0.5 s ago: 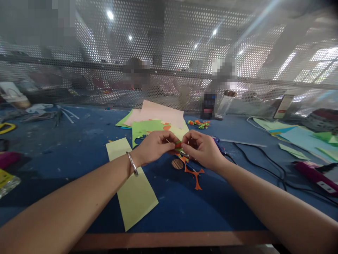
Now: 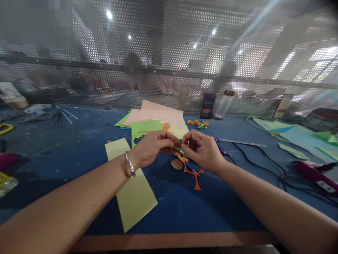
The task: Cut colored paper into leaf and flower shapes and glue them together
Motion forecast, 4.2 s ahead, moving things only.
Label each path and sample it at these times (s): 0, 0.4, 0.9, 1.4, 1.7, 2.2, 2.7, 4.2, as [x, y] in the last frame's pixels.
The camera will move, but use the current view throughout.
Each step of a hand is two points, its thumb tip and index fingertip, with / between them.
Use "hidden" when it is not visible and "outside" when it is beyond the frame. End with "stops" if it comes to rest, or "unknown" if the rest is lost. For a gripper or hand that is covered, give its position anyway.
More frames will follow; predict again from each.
small green and orange paper flower: [178, 143] [177, 141] [177, 141] [180, 141] [179, 142] [169, 137] [175, 143] [166, 132]
blue hot glue gun: [220, 147] [220, 147] [220, 147] [220, 147] [220, 147] [220, 147] [220, 147] [214, 137]
left hand: [178, 144]/[176, 142] [177, 141]/[176, 139] [177, 141]/[177, 138] [181, 141]/[180, 140] [180, 143]/[175, 138] [171, 138]/[164, 135] unknown
right hand: [184, 147]/[184, 148] [182, 146]/[182, 145] [182, 144]/[183, 144] [183, 144]/[186, 146] [184, 145]/[186, 146] [188, 139]/[189, 141] [179, 142]/[180, 146] [215, 140]/[219, 141]

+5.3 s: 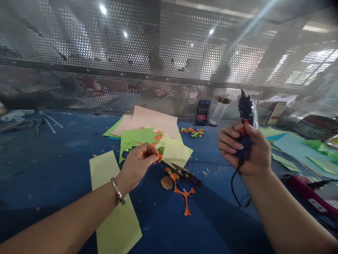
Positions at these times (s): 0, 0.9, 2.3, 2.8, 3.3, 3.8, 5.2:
small green and orange paper flower: [160, 153] [161, 152] [160, 149] [162, 153] [164, 157] [168, 165] [172, 169]
blue hot glue gun: [247, 120] [197, 152] [199, 149] [203, 148] [201, 153] [205, 154] [205, 154]
left hand: [159, 156]/[157, 155] [160, 156]/[157, 156] [158, 153]/[155, 153] [162, 156]/[155, 153] [165, 160]/[158, 155] [169, 167]/[163, 160] [171, 170]/[168, 163]
right hand: [241, 124]/[233, 136] [187, 161]/[185, 159] [191, 158]/[196, 163] [196, 151]/[203, 160] [200, 147]/[207, 153] [173, 169]/[173, 165] [177, 169]/[176, 174]

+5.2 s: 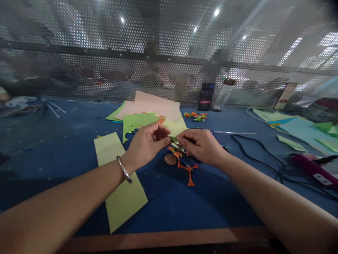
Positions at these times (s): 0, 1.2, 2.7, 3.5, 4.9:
small green and orange paper flower: [174, 140] [175, 137] [176, 134] [176, 134] [171, 135]
left hand: [172, 140]/[170, 135] [177, 133]/[175, 131] [175, 133]/[176, 133] [175, 132]/[175, 133] [171, 137]/[168, 135]
right hand: [179, 140]/[177, 146] [178, 140]/[177, 141] [179, 139]/[178, 139] stops

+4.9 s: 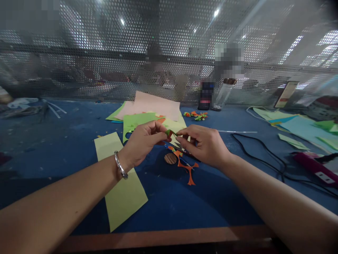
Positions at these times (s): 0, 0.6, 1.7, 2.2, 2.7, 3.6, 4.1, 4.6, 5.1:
small green and orange paper flower: [170, 133] [170, 134] [169, 133] [168, 132] [164, 131] [166, 132] [166, 131] [163, 131] [164, 133]
blue hot glue gun: hidden hidden [204, 131] [207, 133] [214, 123] [245, 80] [231, 88] [196, 122] [195, 126]
left hand: [171, 135]/[167, 133] [170, 137]/[166, 133] [167, 132]/[162, 129] [165, 132]/[162, 130] [163, 131]/[158, 125] [164, 132]/[160, 130] [163, 130]/[159, 130] [160, 128]/[156, 128] [164, 130]/[159, 131]
right hand: [179, 139]/[178, 137] [179, 139]/[177, 138] [198, 130]/[201, 134] [210, 141]/[218, 142] unknown

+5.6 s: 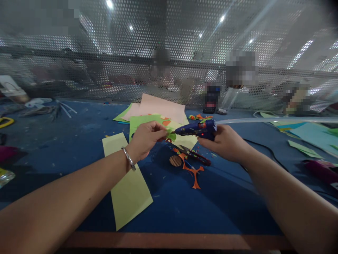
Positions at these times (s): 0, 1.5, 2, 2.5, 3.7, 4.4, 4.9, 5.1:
small green and orange paper flower: [171, 135] [176, 134] [179, 136] [181, 142] [178, 144] [173, 147] [165, 152] [168, 141]
blue hot glue gun: [201, 129] hidden [213, 132] stops
left hand: [170, 132]/[166, 133] [171, 130]/[170, 131] [175, 133]/[175, 132] [181, 146]/[177, 145] [182, 147]/[177, 149] [176, 145]/[173, 147] [168, 152]/[161, 154] [170, 146]/[165, 143]

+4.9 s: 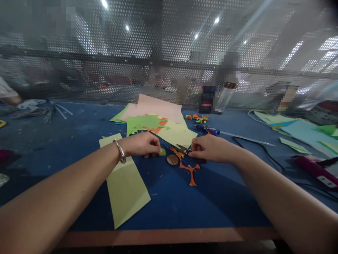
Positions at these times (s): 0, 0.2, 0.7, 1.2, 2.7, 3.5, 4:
small green and orange paper flower: [162, 152] [165, 140] [188, 154] stops
orange paper offcut: [190, 169] [190, 169] [190, 169] [179, 160] hidden [197, 119] [204, 110]
left hand: [165, 151]/[158, 153] [167, 145]/[162, 143] [154, 145]/[153, 143] [154, 134]/[154, 133] [148, 132]/[151, 132] [149, 135]/[153, 136] [149, 136]/[153, 136]
right hand: [191, 154]/[197, 154] [192, 155]/[197, 154] [191, 149]/[188, 144] [181, 148]/[178, 149] [158, 161]/[158, 163] [199, 119]/[200, 120] [205, 108]/[203, 111]

